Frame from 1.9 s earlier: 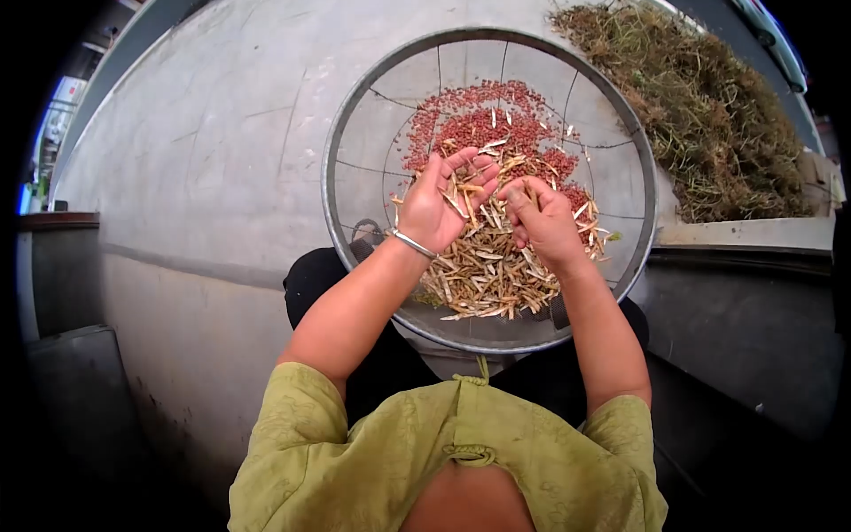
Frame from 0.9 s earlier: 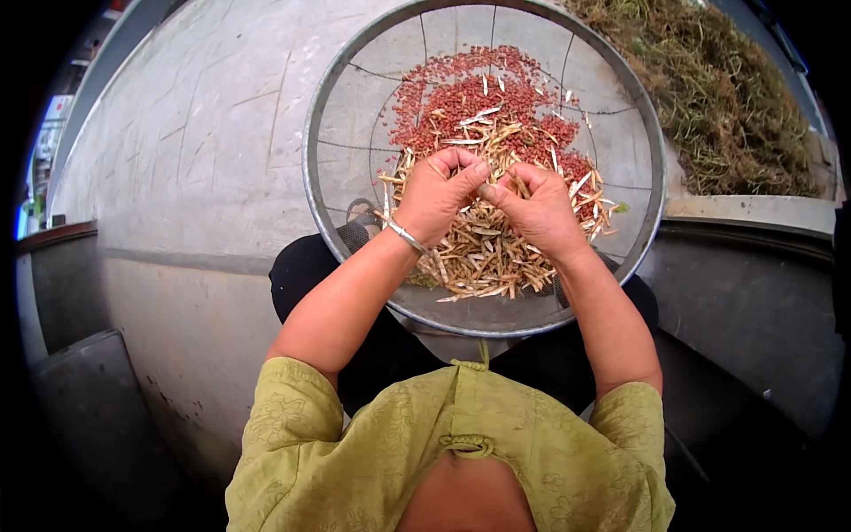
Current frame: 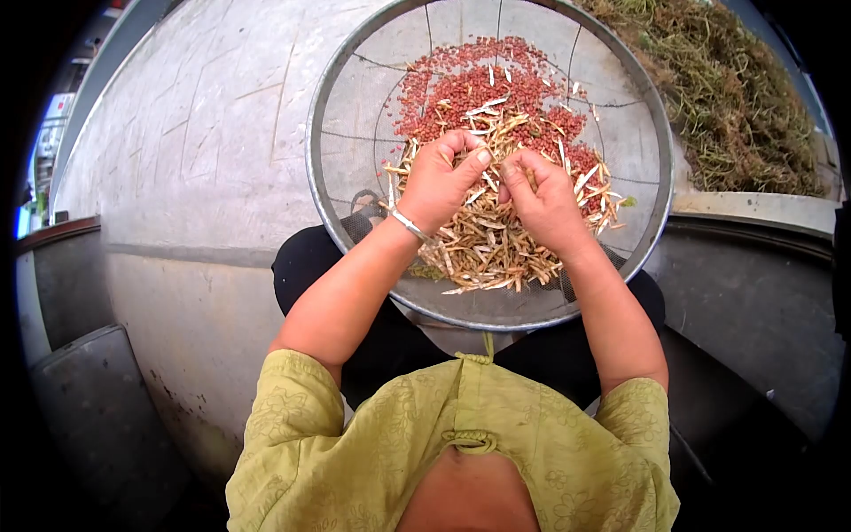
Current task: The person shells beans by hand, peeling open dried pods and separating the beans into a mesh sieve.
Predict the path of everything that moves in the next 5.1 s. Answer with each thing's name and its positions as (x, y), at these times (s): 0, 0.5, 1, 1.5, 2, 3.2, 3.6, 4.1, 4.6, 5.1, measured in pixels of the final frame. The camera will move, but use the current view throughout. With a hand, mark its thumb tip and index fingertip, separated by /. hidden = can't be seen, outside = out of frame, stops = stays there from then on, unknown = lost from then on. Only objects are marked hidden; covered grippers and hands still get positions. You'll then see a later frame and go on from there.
handful of dried bean pods: (467, 156) (469, 155) (492, 152) (488, 157) (493, 162) (484, 159) (467, 167) (484, 171) (477, 180) (428, 155)
pile of dried bean pods: (495, 231) (495, 231) (495, 231) (495, 231) (495, 231) (495, 231) (495, 231) (495, 231) (495, 231) (491, 206)
left hand: (489, 155)/(485, 157) (488, 152)/(484, 153) (489, 157)/(496, 155) (485, 152)/(487, 160) (496, 161)/(499, 172) (495, 158)/(491, 160) (427, 120)/(491, 130) (459, 139)/(506, 146) (455, 130)/(485, 147) (428, 115)/(444, 104)
right hand: (503, 172)/(503, 174) (503, 178)/(501, 170) (507, 161)/(508, 169) (500, 161)/(499, 154) (509, 152)/(509, 160) (504, 156)/(499, 154) (555, 136)/(539, 154) (485, 186)/(487, 153) (537, 162)/(528, 151) (481, 269)/(478, 240)

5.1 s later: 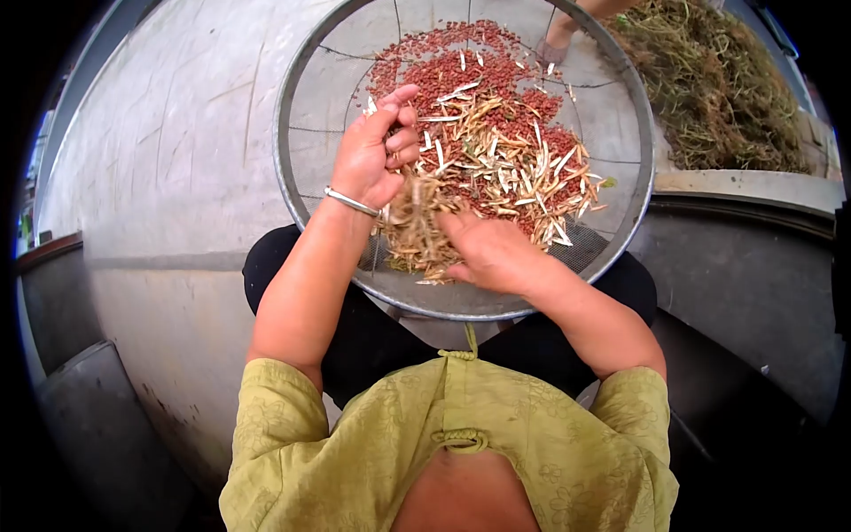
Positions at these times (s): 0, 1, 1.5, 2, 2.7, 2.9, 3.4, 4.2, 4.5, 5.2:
handful of dried bean pods: (396, 144) (441, 144) (446, 148) (449, 153) (452, 151) (449, 148) (448, 147) (435, 141) (436, 139) (398, 114)
pile of dried bean pods: (465, 193) (470, 212) stops
left hand: (395, 102)/(412, 90) (468, 142)/(466, 138) (471, 155)/(458, 157) (481, 164)/(463, 166) (481, 157)/(472, 165) (474, 155)/(466, 166) (469, 151)/(462, 158) (457, 137)/(448, 140) (458, 138)/(455, 145) (415, 109)/(426, 128)
right hand: (459, 259)/(454, 229) (477, 161)/(471, 152) (491, 145)/(489, 139) (484, 145)/(480, 152) (487, 143)/(492, 159) (481, 151)/(486, 158) (478, 163)/(479, 154) (498, 149)/(505, 143) (499, 148)/(505, 140) (506, 116)/(507, 108)

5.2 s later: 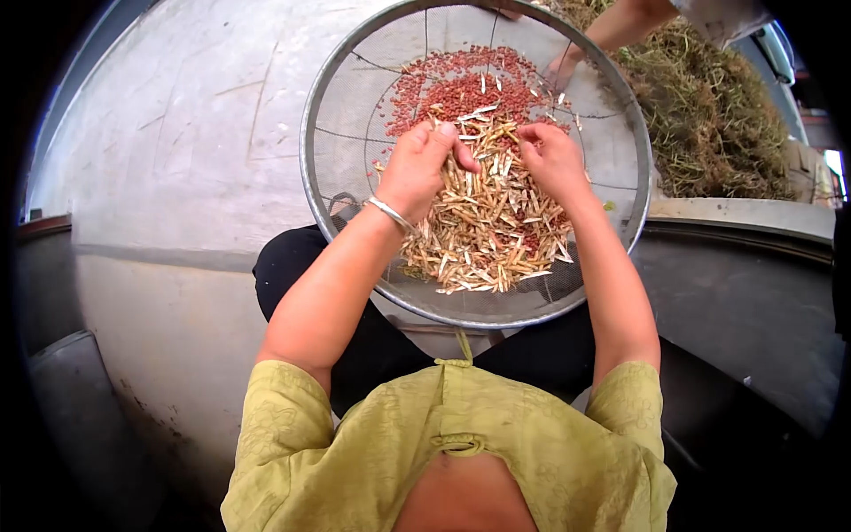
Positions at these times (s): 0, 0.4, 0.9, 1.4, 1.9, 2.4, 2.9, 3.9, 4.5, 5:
handful of dried bean pods: (437, 128) (442, 132) (441, 119) (382, 120) (426, 119) (468, 148) (470, 149) (410, 122) (445, 126) (470, 155)
pile of dried bean pods: (484, 217) (484, 217) (484, 217) (454, 219) (480, 230) (480, 230) (480, 230) (482, 211) (505, 227) (505, 227)
left hand: (454, 126)/(461, 144) (463, 130)/(463, 138) (461, 118)/(460, 138) (380, 80)/(391, 91) (457, 120)/(457, 124) (490, 153)/(483, 157) (484, 148)/(474, 163) (421, 106)/(426, 106) (464, 130)/(474, 133) (494, 159)/(494, 156)
right hand: (524, 141)/(525, 133) (521, 145)/(513, 142) (513, 145)/(513, 126) (485, 252)/(468, 234) (510, 166)/(508, 169) (510, 166)/(499, 170) (505, 172)/(487, 155) (436, 272)/(419, 252) (530, 169)/(514, 162) (530, 158)/(508, 162)

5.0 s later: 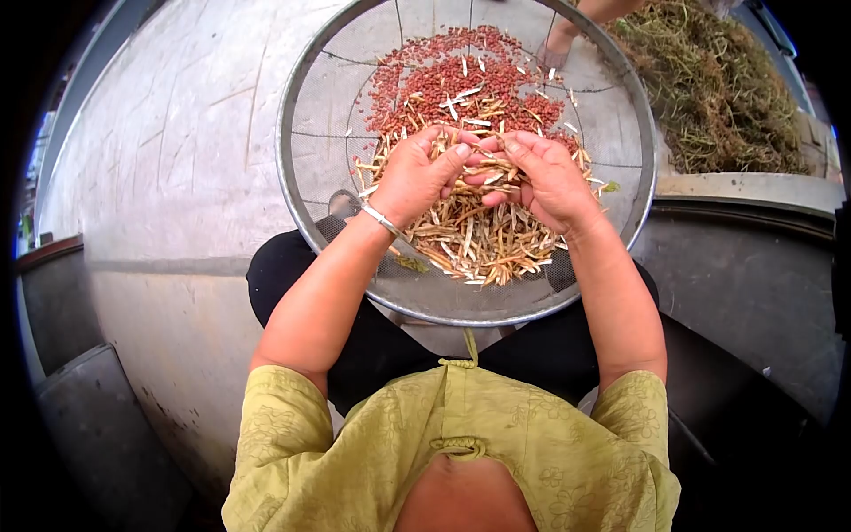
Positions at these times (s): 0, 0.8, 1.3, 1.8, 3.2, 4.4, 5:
handful of dried bean pods: (443, 144) (435, 139) (447, 143) (403, 118) (458, 161) (446, 148) (451, 148)
left hand: (469, 146)/(471, 141) (459, 144)/(455, 149) (473, 149)/(468, 147) (427, 114)/(442, 116) (476, 166)/(470, 154) (468, 145)/(482, 153) (478, 152)/(474, 158)
right hand: (508, 140)/(485, 147) (496, 163)/(485, 141) (496, 149)/(498, 158) (521, 178)/(515, 158) (491, 167)/(491, 174) (513, 133)/(513, 142) (493, 145)/(495, 145)

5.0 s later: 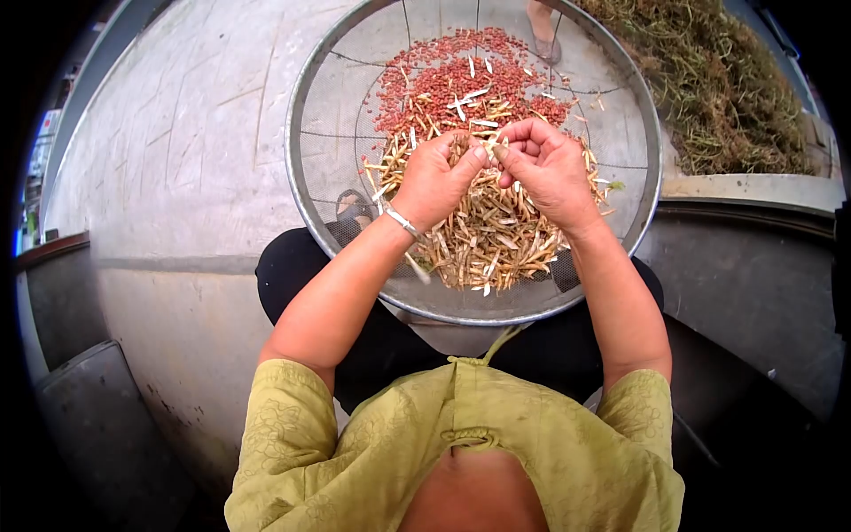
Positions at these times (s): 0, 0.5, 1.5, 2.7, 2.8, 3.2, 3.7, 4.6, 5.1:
handful of dried bean pods: (459, 148) (469, 154) (436, 134) (448, 132) (447, 131) (454, 139) (464, 143) (453, 137) (465, 138)
left hand: (485, 152)/(482, 158) (480, 161)/(476, 153) (466, 137)/(465, 136) (479, 139)/(474, 137) (480, 136)/(473, 135) (482, 147)/(475, 145) (479, 145)/(465, 145) (481, 148)/(475, 148) (484, 144)/(480, 143)
right hand: (500, 146)/(502, 145) (492, 149)/(494, 151) (499, 148)/(506, 154) (486, 149)/(486, 161) (487, 148)/(485, 159) (490, 142)/(487, 138) (491, 139)/(491, 138) (492, 136)/(484, 136) (495, 135)/(492, 141)

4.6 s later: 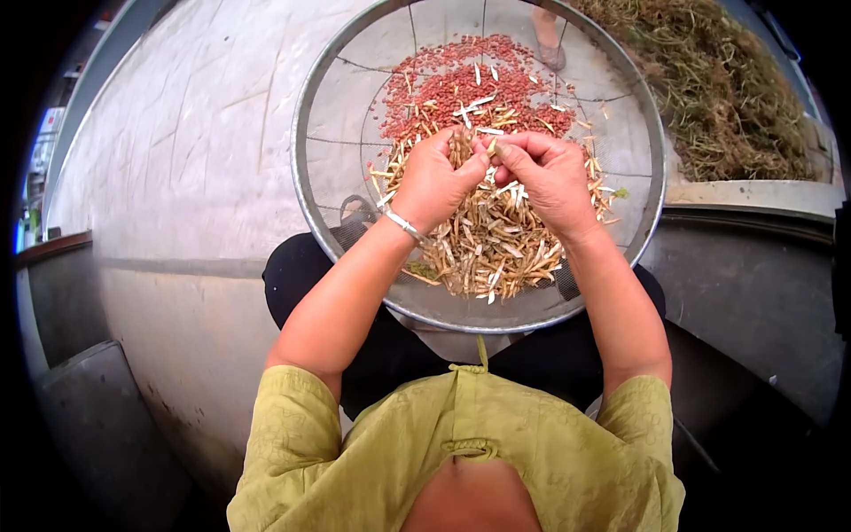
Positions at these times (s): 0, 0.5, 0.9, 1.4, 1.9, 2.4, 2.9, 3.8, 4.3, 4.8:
handful of dried bean pods: (460, 146) (472, 147) (468, 148) (468, 149) (470, 149) (467, 146) (461, 144) (470, 152) (424, 122) (406, 123)
pile of dried bean pods: (489, 233) (489, 233) (489, 233) (489, 233) (489, 233) (489, 233) (489, 233) (489, 233) (489, 233) (488, 212)
left hand: (488, 157)/(482, 157) (491, 153)/(486, 152) (485, 150)/(483, 155) (490, 158)/(483, 154) (499, 163)/(492, 159) (490, 156)/(481, 157) (488, 150)/(482, 151) (493, 162)/(499, 151) (443, 114)/(456, 123) (429, 115)/(444, 122)
right hand: (500, 145)/(491, 145) (502, 144)/(499, 150) (495, 149)/(494, 153) (507, 141)/(503, 144) (519, 132)/(514, 135) (499, 151)/(499, 155) (506, 144)/(501, 148) (506, 158)/(501, 150) (548, 170)/(554, 134) (475, 285)/(447, 254)

